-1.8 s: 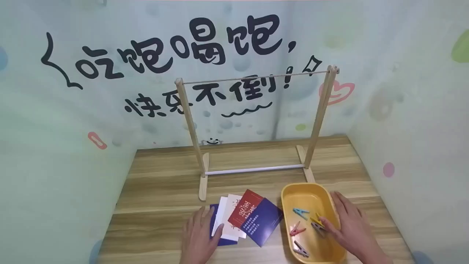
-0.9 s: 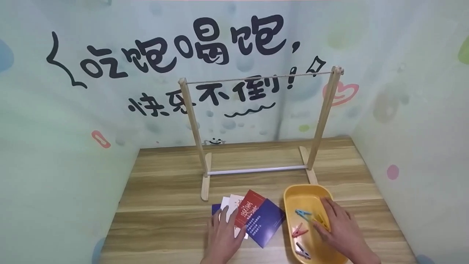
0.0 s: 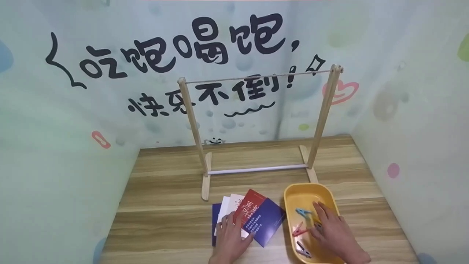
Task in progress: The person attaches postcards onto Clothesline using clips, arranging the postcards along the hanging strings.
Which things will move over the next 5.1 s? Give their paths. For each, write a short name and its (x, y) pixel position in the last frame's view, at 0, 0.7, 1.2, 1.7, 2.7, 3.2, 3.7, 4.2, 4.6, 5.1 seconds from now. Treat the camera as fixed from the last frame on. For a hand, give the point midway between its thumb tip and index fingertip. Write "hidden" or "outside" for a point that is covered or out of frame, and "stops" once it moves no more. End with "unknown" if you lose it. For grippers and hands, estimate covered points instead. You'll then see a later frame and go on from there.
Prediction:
dark blue postcard with white text: (265, 222) (265, 222) (265, 222) (265, 222) (265, 223) (265, 223) (264, 223) (262, 219) (248, 205) (234, 188)
light blue clothespin: (303, 213) (303, 213) (303, 213) (303, 213) (300, 216) (301, 220) (302, 220) (302, 215) (299, 206) (289, 191)
left hand: (247, 217) (249, 220) (249, 219) (250, 217) (250, 221) (251, 222) (255, 225) (253, 221) (238, 209) (228, 194)
right hand: (310, 210) (305, 213) (302, 213) (303, 211) (304, 217) (305, 219) (305, 219) (306, 208) (297, 198) (286, 181)

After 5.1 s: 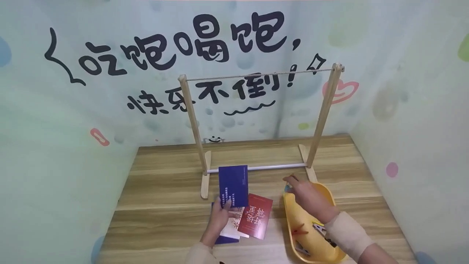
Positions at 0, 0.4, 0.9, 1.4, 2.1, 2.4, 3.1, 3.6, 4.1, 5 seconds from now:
dark blue postcard with white text: (234, 186) (225, 170) (220, 153) (214, 129) (207, 111) (201, 112) (199, 110) (199, 110) (200, 109) (207, 109)
light blue clothespin: (289, 189) (280, 163) (263, 141) (239, 110) (218, 81) (217, 78) (211, 79) (209, 84) (208, 82) (207, 77)
left hand: (228, 192) (220, 177) (216, 161) (210, 139) (205, 123) (200, 123) (199, 120) (199, 121) (199, 122) (198, 126)
right hand: (286, 180) (279, 155) (260, 135) (237, 101) (216, 69) (216, 65) (207, 65) (206, 70) (202, 66) (216, 70)

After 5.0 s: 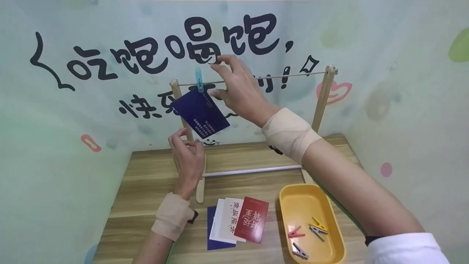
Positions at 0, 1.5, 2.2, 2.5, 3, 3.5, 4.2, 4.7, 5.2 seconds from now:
left hand: (191, 131) (229, 177) (237, 196) (239, 202) (242, 213) (241, 219) (242, 217) stops
right hand: (209, 74) (240, 160) (251, 185) (257, 189) (267, 196) (275, 198) (289, 198) (286, 208) (287, 216)

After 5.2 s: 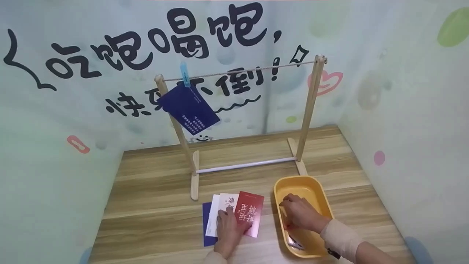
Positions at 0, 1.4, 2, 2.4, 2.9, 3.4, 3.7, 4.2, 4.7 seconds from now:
red postcard with white characters: (248, 213) (246, 213) (244, 210) (239, 208) (231, 196) (219, 176) (216, 165) (213, 149) (209, 137)
red clothespin: (287, 227) (288, 223) (285, 218) (285, 214) (277, 196) (271, 185) (269, 176) (257, 148) (246, 125)
left hand: (240, 212) (237, 215) (237, 211) (234, 209) (227, 198) (217, 179) (213, 168) (211, 154) (209, 141)
right hand: (282, 209) (290, 215) (285, 208) (283, 206) (277, 190) (273, 178) (270, 168) (257, 139) (245, 116)

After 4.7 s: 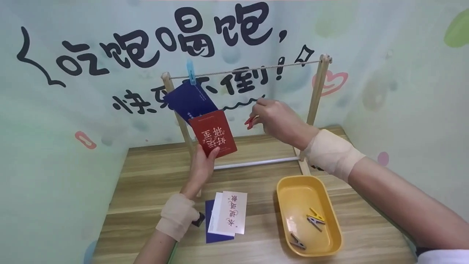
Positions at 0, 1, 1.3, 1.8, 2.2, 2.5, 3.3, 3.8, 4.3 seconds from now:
red postcard with white characters: (213, 134) (209, 113) (208, 107) (210, 103) (211, 105) (212, 106) (213, 108) (214, 104) (215, 104)
red clothespin: (251, 122) (240, 82) (232, 74) (223, 69) (220, 74) (218, 75) (218, 79) (216, 69) (217, 70)
left hand: (213, 139) (209, 120) (209, 115) (211, 110) (213, 111) (212, 112) (214, 114) (214, 120) (212, 128)
right hand: (250, 114) (237, 71) (231, 63) (224, 57) (219, 58) (216, 61) (215, 69) (213, 63) (218, 61)

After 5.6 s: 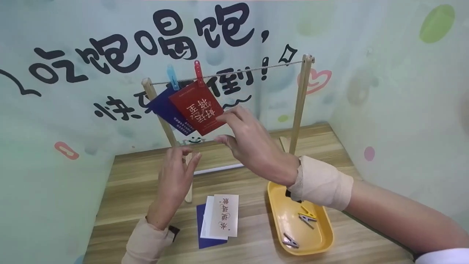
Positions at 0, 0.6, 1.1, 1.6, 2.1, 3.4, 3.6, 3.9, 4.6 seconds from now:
left hand: (194, 148) (209, 166) (208, 176) (210, 188) (219, 197) (217, 218) (216, 219) (215, 218) (220, 218)
right hand: (214, 123) (222, 156) (233, 169) (265, 176) (286, 182) (305, 209) (307, 210) (308, 214) (308, 214)

